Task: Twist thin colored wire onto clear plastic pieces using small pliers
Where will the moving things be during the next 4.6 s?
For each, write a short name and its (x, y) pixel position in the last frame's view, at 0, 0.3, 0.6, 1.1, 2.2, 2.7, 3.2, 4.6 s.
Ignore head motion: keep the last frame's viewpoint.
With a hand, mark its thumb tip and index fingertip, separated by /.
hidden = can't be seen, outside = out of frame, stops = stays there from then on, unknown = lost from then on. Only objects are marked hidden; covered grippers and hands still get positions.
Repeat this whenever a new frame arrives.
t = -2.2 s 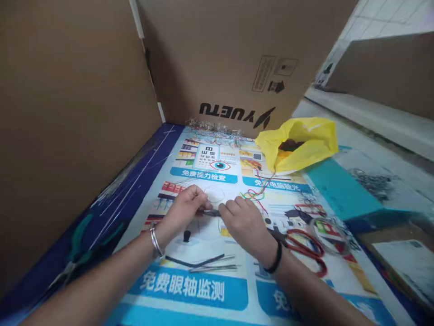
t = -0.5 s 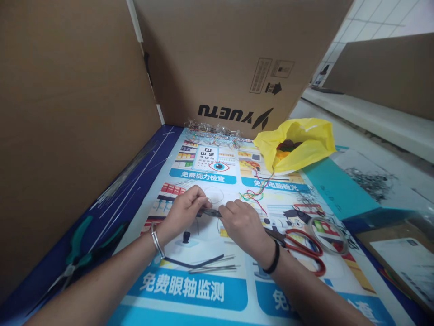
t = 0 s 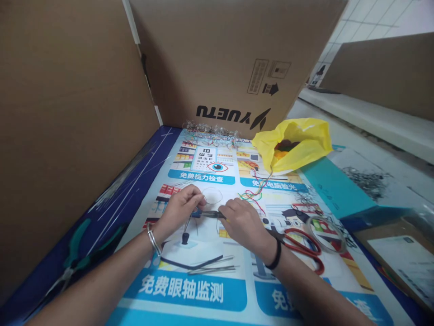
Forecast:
small pliers with black and yellow handles: (217, 215) (221, 206) (221, 206) (222, 208) (223, 212) (223, 211) (218, 210) (219, 208)
thin bent metal wire: (201, 209) (202, 201) (203, 201) (206, 204) (196, 201) (196, 199) (196, 201) (202, 207)
left hand: (202, 196)/(204, 201) (204, 197)/(204, 201) (204, 198)/(205, 202) (207, 202)/(204, 208) (189, 204)/(193, 207) (184, 202)/(188, 205) (185, 197)/(188, 201) (199, 196)/(194, 201)
right hand: (221, 217)/(223, 216) (223, 211)/(224, 210) (223, 211)/(226, 212) (226, 213)/(229, 213) (229, 214)/(232, 216) (228, 214)/(231, 215) (225, 213)/(224, 213) (229, 205)/(224, 202)

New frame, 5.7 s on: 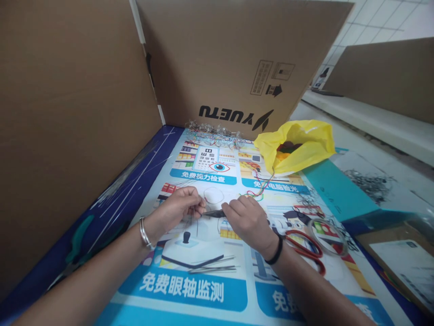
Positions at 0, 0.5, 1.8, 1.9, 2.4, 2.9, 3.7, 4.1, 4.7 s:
thin bent metal wire: (200, 214) (205, 206) (200, 214) (200, 215) (201, 215) (203, 213) (201, 202) (195, 201) (201, 207)
left hand: (204, 199)/(199, 204) (203, 196)/(202, 203) (206, 199)/(200, 207) (206, 200)/(200, 208) (207, 201)/(201, 210) (207, 200)/(203, 207) (196, 192)/(195, 198) (186, 194)/(184, 197) (190, 211)/(189, 215)
right hand: (227, 209)/(224, 208) (223, 216)/(227, 217) (223, 212)/(219, 208) (223, 213)/(218, 209) (221, 214)/(219, 211) (223, 214)/(223, 217) (219, 218)/(221, 216) (220, 214)/(221, 213) (220, 213)/(220, 212)

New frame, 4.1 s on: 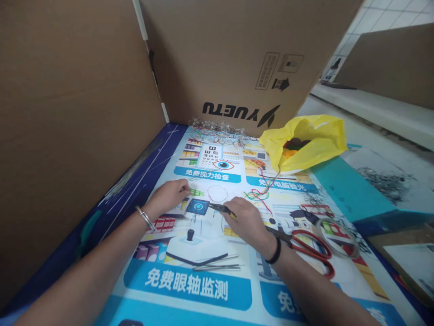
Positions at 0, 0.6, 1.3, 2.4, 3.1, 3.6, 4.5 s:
thin bent metal wire: (199, 199) (205, 205) (206, 206) (202, 212) (207, 206) (216, 207) (209, 202)
left hand: (190, 192)/(188, 195) (194, 209)/(193, 213) (197, 210)/(195, 215) (195, 209)/(191, 214) (199, 210)/(199, 216) (210, 207)/(211, 211) (206, 188)/(204, 195)
right hand: (224, 212)/(225, 211) (224, 211)/(224, 210) (224, 212)/(224, 212) (223, 212)/(223, 211) (225, 209)/(223, 208) (220, 215)/(220, 219) (232, 205)/(231, 203)

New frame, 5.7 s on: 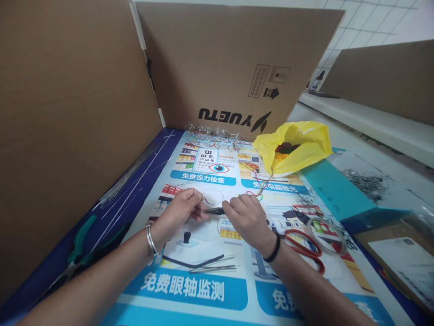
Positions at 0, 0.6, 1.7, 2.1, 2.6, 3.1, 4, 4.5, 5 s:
small pliers with black and yellow handles: (218, 211) (219, 212) (212, 216) (212, 217) (213, 218) (214, 217) (225, 204) stops
thin bent metal wire: (204, 209) (205, 207) (203, 212) (203, 212) (203, 212) (204, 211) (206, 198) (214, 215) (204, 199)
left hand: (205, 194)/(203, 203) (205, 196)/(207, 204) (211, 200)/(206, 208) (212, 200)/(207, 208) (213, 200)/(206, 209) (207, 197)/(205, 204) (196, 188)/(196, 194) (209, 217)/(209, 221) (186, 201)/(184, 207)
right hand: (228, 207)/(224, 205) (225, 215)/(227, 216) (221, 213)/(218, 210) (220, 214)/(219, 211) (220, 215)/(218, 211) (223, 217)/(221, 220) (224, 207)/(224, 209) stops

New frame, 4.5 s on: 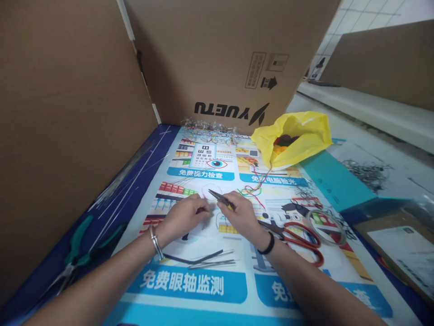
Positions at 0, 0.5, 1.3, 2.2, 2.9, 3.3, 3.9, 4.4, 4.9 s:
small pliers with black and yellow handles: (222, 199) (221, 200) (220, 201) (218, 201) (217, 201) (217, 201) (215, 205) (215, 205) (214, 209)
thin bent metal wire: (212, 211) (201, 195) (201, 197) (201, 195) (200, 196) (200, 196) (202, 203) (202, 204) (202, 210)
left hand: (207, 214)/(208, 217) (183, 198)/(181, 205) (179, 205)/(177, 212) (179, 201)/(179, 204) (185, 199)/(184, 207) (189, 193)/(186, 198) (196, 190)/(192, 194) (197, 192)/(192, 195) (200, 194)/(192, 198)

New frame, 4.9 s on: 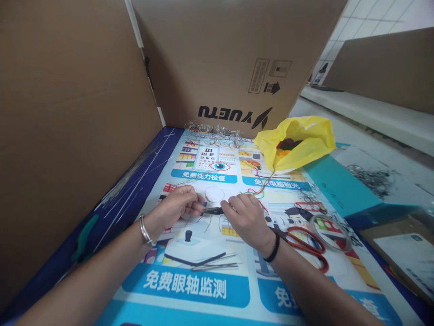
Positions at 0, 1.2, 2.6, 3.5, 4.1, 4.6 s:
left hand: (203, 196)/(196, 199) (203, 195)/(198, 198) (207, 198)/(201, 201) (211, 203)/(204, 206) stops
right hand: (227, 207)/(222, 205) (225, 208)/(223, 207) (224, 208)/(222, 207) (221, 214)/(218, 211) stops

